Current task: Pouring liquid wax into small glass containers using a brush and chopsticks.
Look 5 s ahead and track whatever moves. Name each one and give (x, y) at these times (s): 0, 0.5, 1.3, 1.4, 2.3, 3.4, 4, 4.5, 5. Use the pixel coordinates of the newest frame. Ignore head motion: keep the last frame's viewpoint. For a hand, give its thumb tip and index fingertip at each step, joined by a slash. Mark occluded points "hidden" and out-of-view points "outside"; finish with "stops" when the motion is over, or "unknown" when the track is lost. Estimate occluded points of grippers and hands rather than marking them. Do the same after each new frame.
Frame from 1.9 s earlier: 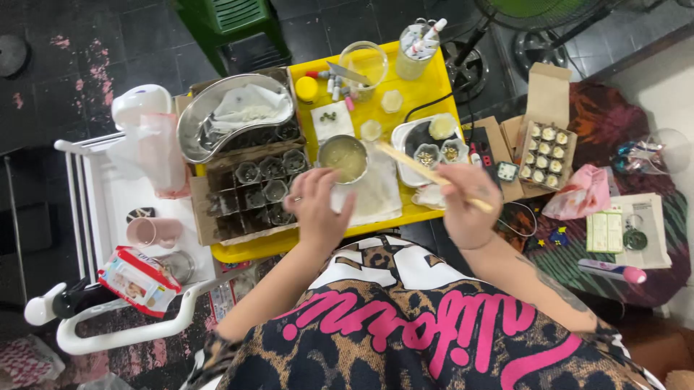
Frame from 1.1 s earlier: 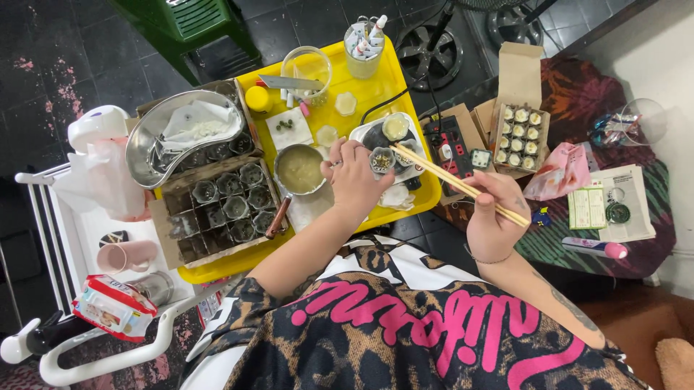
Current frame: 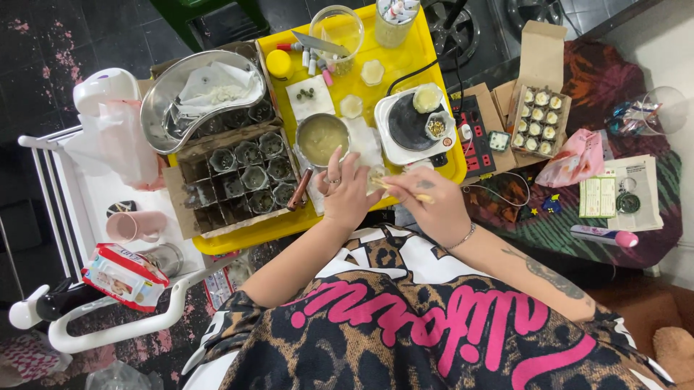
pair of wooden chopsticks: (403, 191) (394, 197) (402, 157) (402, 158) (394, 183) (401, 182) (409, 193) (417, 184) (428, 184)
left hand: (381, 189)/(364, 169) (382, 195)/(366, 172) (380, 193)/(368, 173) (380, 193)/(369, 173) (380, 196)/(370, 175) stops
right hand: (390, 193)/(387, 180) (381, 201)/(373, 188) (390, 149)/(382, 138) (388, 148)/(382, 138) (378, 176)/(366, 159) (385, 193)/(366, 177) (401, 194)/(391, 173) (407, 184)/(397, 164) (426, 180)/(423, 160)

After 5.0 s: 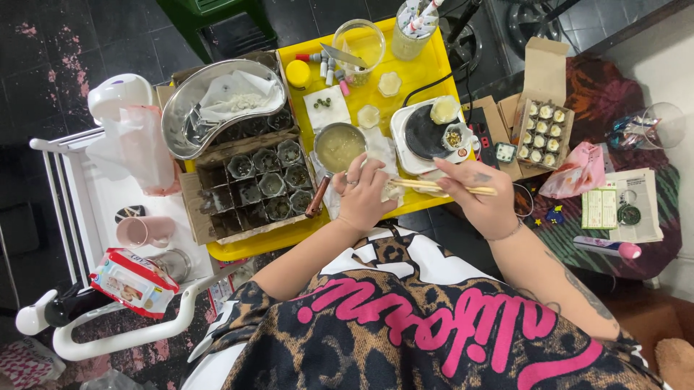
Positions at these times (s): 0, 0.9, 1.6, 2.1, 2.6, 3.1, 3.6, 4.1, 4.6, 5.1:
pair of wooden chopsticks: (442, 187) (422, 172) (447, 178) (443, 169) (398, 153) (398, 161) (392, 159) (402, 168) (409, 173) (426, 160)
small hexagonal glass jar with wick tabs: (390, 190) (344, 162) hidden hidden hidden hidden (341, 149) (244, 176) (252, 189) (273, 181)
left hand: (393, 201)/(386, 180) (344, 177)/(335, 150) (343, 134)/(342, 132) (337, 139)/(352, 127) (327, 152)/(336, 141) (332, 144)/(337, 145) (335, 161)/(335, 147) (262, 185)/(236, 170) (263, 198)/(239, 184) (294, 181)/(276, 162)
right hand: (440, 183)/(437, 164) (441, 166)/(441, 142) (466, 169)/(467, 146) (461, 163)/(456, 145) (407, 142)/(400, 122) (404, 152)/(399, 127) (395, 153)/(389, 129) (413, 158)/(409, 134) (424, 165)/(421, 144) (449, 158)/(449, 132)

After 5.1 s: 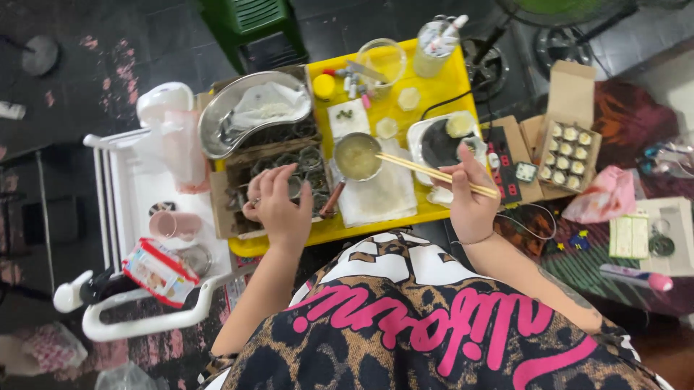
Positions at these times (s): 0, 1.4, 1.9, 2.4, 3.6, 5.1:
pair of wooden chopsticks: (436, 174) (573, 175) (538, 196) (462, 202) (444, 205) (456, 203)
small hexagonal glass jar with wick tabs: (473, 149) (475, 149) (432, 186) (401, 196) stops
small glass jar of pale solid wax: (387, 128) (387, 128) (387, 128) (387, 128) (401, 125) (447, 146)
left hand: (307, 186)/(293, 167) (486, 167)/(456, 147) (433, 199)/(420, 177) (408, 212)/(393, 184) (405, 142)/(389, 130) (423, 110)/(424, 105)
right hand: (459, 174)/(461, 149) (609, 187)/(618, 158) (572, 203)/(576, 172) (468, 198)/(464, 183) (442, 211)/(440, 191) (453, 209)/(452, 189)

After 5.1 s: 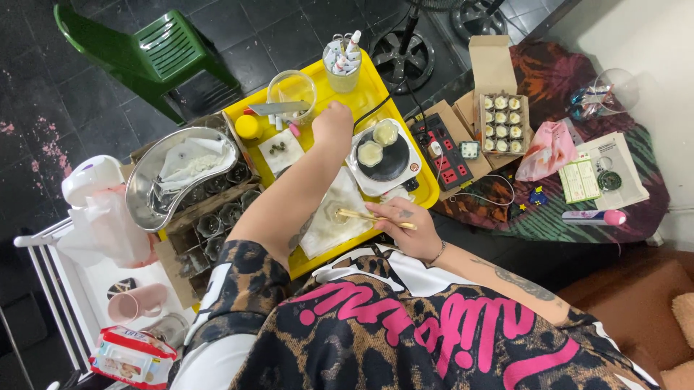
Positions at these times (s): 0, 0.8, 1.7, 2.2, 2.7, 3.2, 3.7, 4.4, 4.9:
pair of wooden chopsticks: (376, 219) (378, 218) (380, 219) (365, 222) (342, 233) (349, 236) (353, 215) (365, 223) (361, 250)
small hexagonal glass jar with wick tabs: (336, 212) (336, 212) (336, 212) (331, 220) (327, 228) (338, 228) stops
left hand: (339, 124)/(339, 118) (400, 152)/(415, 144) (414, 157)/(416, 151) (343, 237)/(341, 217) (331, 250)/(315, 225) (342, 244)/(326, 225) (344, 239)/(331, 220) stops
right hand: (375, 226)/(368, 207) (377, 227)/(370, 209) (378, 229)/(371, 210) (365, 226)/(361, 219) (335, 237)/(341, 232) (345, 236)/(351, 236) (347, 210)/(356, 212) (367, 207)/(370, 218) (359, 265)/(367, 255)

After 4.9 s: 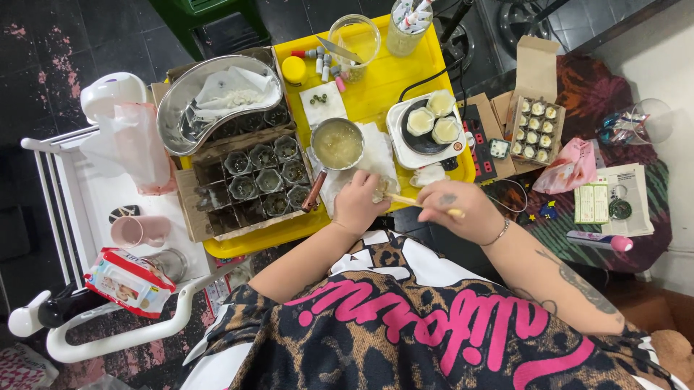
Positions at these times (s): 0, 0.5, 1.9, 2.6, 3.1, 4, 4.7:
pair of wooden chopsticks: (423, 205) (436, 187) (443, 183) (434, 203) (446, 191) (408, 162) (400, 148)
small hexagonal glass jar with wick tabs: (382, 191) (385, 190) (389, 192) (390, 195) (390, 196) (343, 156) hidden
left hand: (387, 203)/(379, 179) (389, 199)/(380, 179) (392, 203)/(383, 182) (390, 202)/(385, 184) (391, 202)/(386, 187) (340, 161)/(337, 149) (336, 130)/(332, 135)
right hand: (419, 219)/(428, 211) (436, 190)/(442, 189) (460, 168)/(450, 183) (427, 211)/(433, 205) (458, 188)/(457, 193) (425, 167)/(413, 170) (418, 143)/(398, 145)

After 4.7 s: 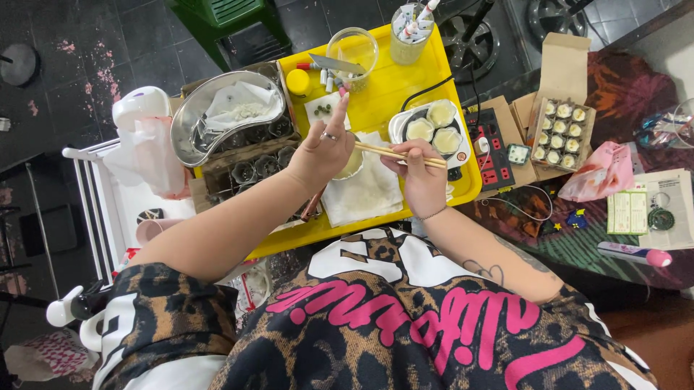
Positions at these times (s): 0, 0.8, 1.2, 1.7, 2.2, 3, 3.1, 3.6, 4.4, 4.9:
pair of wooden chopsticks: (400, 155) (394, 158) (386, 169) (389, 164) (382, 163) (402, 160) (405, 161) (393, 180) (390, 182) (373, 183)
small hexagonal glass jar with wick tabs: hidden hidden hidden hidden (330, 151) (329, 152) (312, 155) (224, 208) (245, 219) (245, 219)
left hand: (338, 137)/(334, 142) (329, 134)/(330, 136) (329, 137)/(331, 138) (322, 143)/(323, 143) (329, 163)/(321, 145) (330, 163)/(317, 145) (324, 167)/(304, 148) (246, 208)/(222, 204) (264, 223)/(242, 212) (258, 213)/(244, 202)
right hand: (417, 150)/(399, 151) (400, 160)/(390, 157) (383, 176)/(381, 162) (394, 167)/(391, 154) (385, 161)/(382, 149) (423, 158)/(415, 144) (425, 160)/(416, 145) (408, 177)/(400, 167) (414, 191)/(404, 173) (374, 187)/(377, 172)

